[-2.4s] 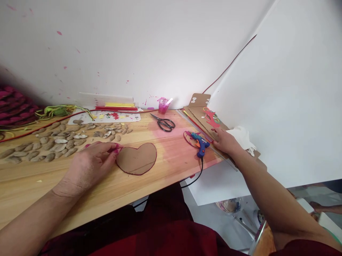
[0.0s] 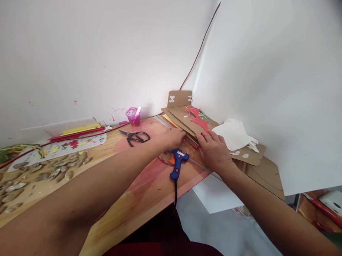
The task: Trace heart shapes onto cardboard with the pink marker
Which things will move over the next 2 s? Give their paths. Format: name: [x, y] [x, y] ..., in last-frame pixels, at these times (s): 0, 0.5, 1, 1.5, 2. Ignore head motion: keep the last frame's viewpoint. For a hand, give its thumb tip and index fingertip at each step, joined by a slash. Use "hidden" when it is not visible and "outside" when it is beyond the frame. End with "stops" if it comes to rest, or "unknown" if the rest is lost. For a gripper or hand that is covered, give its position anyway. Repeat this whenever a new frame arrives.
yellow paper sheet: [175, 124] [179, 124] [186, 129] [186, 128] [182, 126]
left hand: [184, 139]/[184, 138] [181, 137]/[184, 138] [183, 146]/[190, 145] [184, 148]/[191, 143] [184, 149]/[191, 140]
right hand: [200, 144]/[196, 136] [206, 139]/[201, 134] [207, 136]/[201, 131] [207, 135]/[202, 131] [203, 138]/[197, 135]

